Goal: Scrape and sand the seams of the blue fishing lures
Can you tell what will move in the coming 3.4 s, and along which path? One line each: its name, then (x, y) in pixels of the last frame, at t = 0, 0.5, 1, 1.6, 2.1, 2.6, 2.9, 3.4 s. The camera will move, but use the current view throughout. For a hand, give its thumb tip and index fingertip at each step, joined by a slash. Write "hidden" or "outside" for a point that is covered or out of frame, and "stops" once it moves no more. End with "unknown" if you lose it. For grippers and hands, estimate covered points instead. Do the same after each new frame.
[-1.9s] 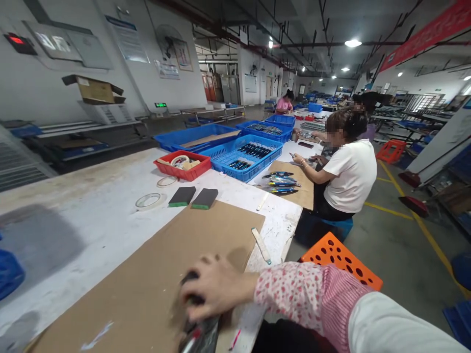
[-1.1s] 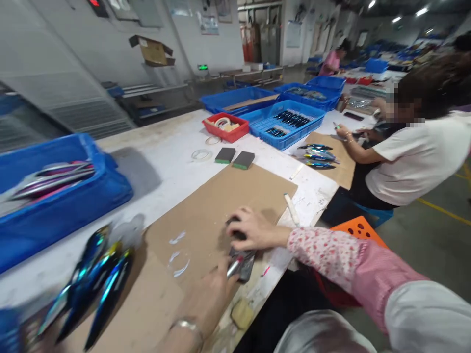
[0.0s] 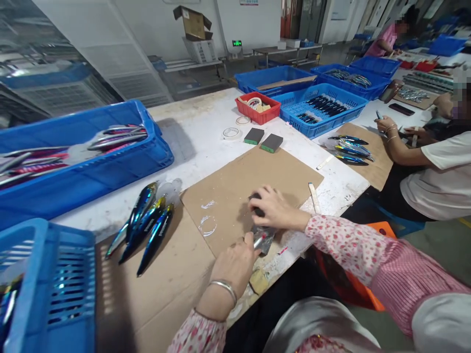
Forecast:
blue fishing lure with clear lip: (258, 242) (261, 241) (257, 242) (258, 245) (259, 239) (255, 242) (255, 241) (255, 268)
dark sanding sponge with green edge: (258, 205) (277, 201) (256, 207) (259, 208) (271, 184) (254, 201) (254, 198) (254, 208)
left hand: (254, 248)/(249, 245) (255, 249)/(251, 245) (255, 250)/(249, 248) (256, 251)/(250, 233) (258, 253)/(249, 235) (256, 252)/(249, 238) (257, 251)/(248, 235) (266, 245)/(259, 238)
right hand: (257, 216)/(255, 210) (261, 209)/(261, 204) (253, 213)/(254, 208) (249, 218)/(250, 204) (263, 196)/(264, 185) (242, 212)/(245, 202) (246, 208)/(247, 199) (243, 215)/(246, 206)

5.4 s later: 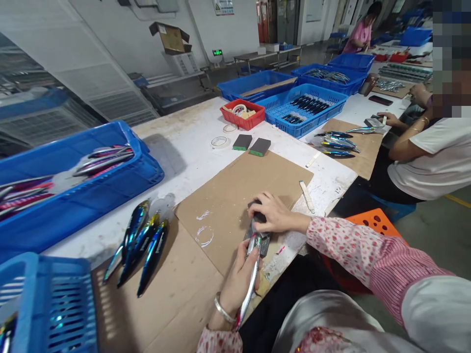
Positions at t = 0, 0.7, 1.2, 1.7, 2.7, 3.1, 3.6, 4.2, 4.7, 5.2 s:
blue fishing lure with clear lip: hidden hidden (259, 278) (258, 267) (255, 247) (254, 246) (253, 254) (256, 253) (257, 248) (257, 248)
dark sanding sponge with green edge: (259, 213) (252, 198) (252, 211) (253, 216) (267, 194) (265, 190) (266, 203) (266, 221) (263, 205) (263, 213)
right hand: (254, 218)/(250, 211) (242, 211)/(244, 204) (242, 216)/(243, 209) (243, 224)/(245, 214) (258, 189)/(260, 183) (257, 196)/(258, 190) (254, 203)/(257, 193) (257, 215)/(253, 207) stops

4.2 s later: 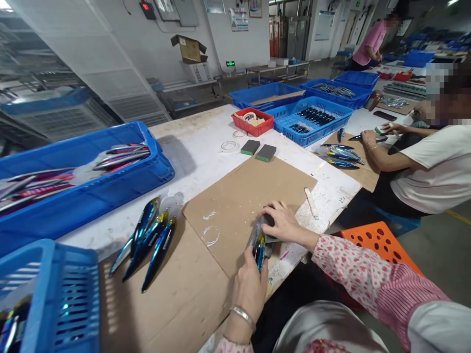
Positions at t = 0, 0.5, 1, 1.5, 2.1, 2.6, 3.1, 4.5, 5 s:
blue fishing lure with clear lip: (259, 256) (260, 251) (260, 251) (259, 252) (248, 254) (246, 257) stops
dark sanding sponge with green edge: (270, 225) (268, 208) (267, 217) (266, 211) (263, 210) (249, 218) (250, 218) (238, 224) (252, 215)
left hand: (262, 257)/(254, 248) (263, 258)/(252, 248) (263, 257)/(253, 248) (264, 258)/(252, 248) (247, 259)/(241, 258) (243, 262)/(239, 258) stops
right hand: (261, 218)/(258, 210) (262, 214)/(260, 208) (261, 215)/(259, 209) (261, 216)/(259, 210) (254, 222)/(249, 212) (245, 229)/(240, 221) (247, 229)/(242, 221) (241, 233)/(235, 225) (247, 227)/(242, 219)

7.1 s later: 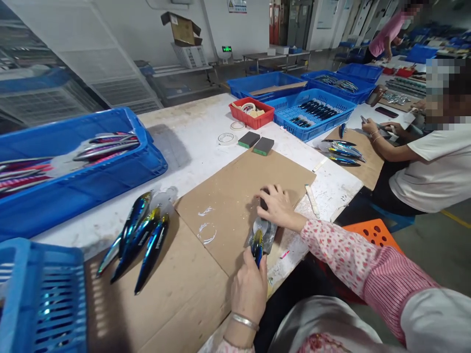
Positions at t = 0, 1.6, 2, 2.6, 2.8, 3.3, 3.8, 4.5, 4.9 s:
blue fishing lure with clear lip: (257, 250) outside hidden hidden hidden hidden hidden hidden hidden
blue fishing lure with clear lip: (137, 214) (137, 214) (137, 214) (141, 211) (133, 209) (233, 254) (247, 271) (257, 258) (260, 257)
dark sanding sponge with green edge: (265, 201) hidden (285, 206) (280, 206) (279, 206) (277, 202) (278, 202) (267, 207) (267, 220)
left hand: (260, 258)/(250, 251) outside unknown

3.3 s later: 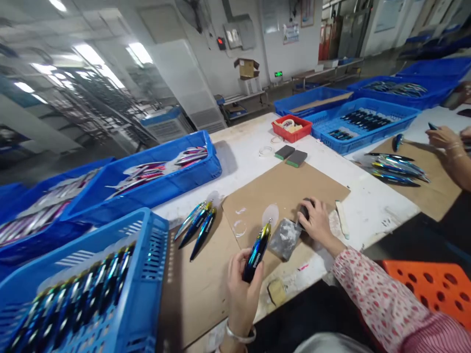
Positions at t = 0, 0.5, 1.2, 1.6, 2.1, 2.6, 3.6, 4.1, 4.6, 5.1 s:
blue fishing lure with clear lip: (257, 251) (266, 271) (278, 263) (280, 263) (278, 263) (270, 254) (272, 251) stops
dark sanding sponge with green edge: (303, 213) (304, 212) (291, 216) (290, 228) (303, 206) stops
white-handled scraper knife: (342, 219) (342, 219) (342, 219) (342, 219) (342, 219) (339, 211) (307, 249) (300, 259) (301, 266) (301, 267)
left hand: (259, 262)/(250, 254) (268, 281)/(263, 269) (281, 272)/(272, 254) (283, 274)/(274, 255) (280, 271)/(272, 256) (275, 261)/(268, 253) (275, 250)/(267, 250) (275, 252)/(268, 254) stops
right hand: (300, 213)/(299, 205) (298, 211)/(299, 204) (284, 220)/(282, 207) (284, 227)/(282, 215) (290, 204)/(293, 193) (341, 217)/(344, 213) (290, 244)/(287, 242) (284, 249)/(287, 251) (283, 252)/(287, 255) (283, 255)/(287, 258)

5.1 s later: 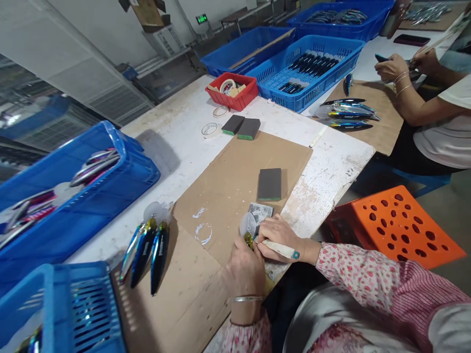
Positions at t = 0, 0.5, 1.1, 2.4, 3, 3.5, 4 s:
blue fishing lure with clear lip: (249, 240) (249, 241) (249, 241) (248, 242) (250, 242) (249, 241) (251, 252)
white-handled scraper knife: (280, 249) (278, 251) (279, 247) (279, 232) (279, 231) (278, 225) (279, 211)
left hand: (251, 243)/(245, 249) (251, 244)/(246, 249) (252, 244)/(245, 250) (253, 243)/(245, 248) (253, 242)/(247, 248) (253, 242)/(247, 248) (254, 256)/(248, 247)
right hand: (259, 245)/(264, 245) (259, 242)/(262, 242) (258, 242)/(262, 241) (257, 233)/(262, 238) (257, 234)/(262, 237) (258, 226)/(263, 229) (265, 209)/(263, 209)

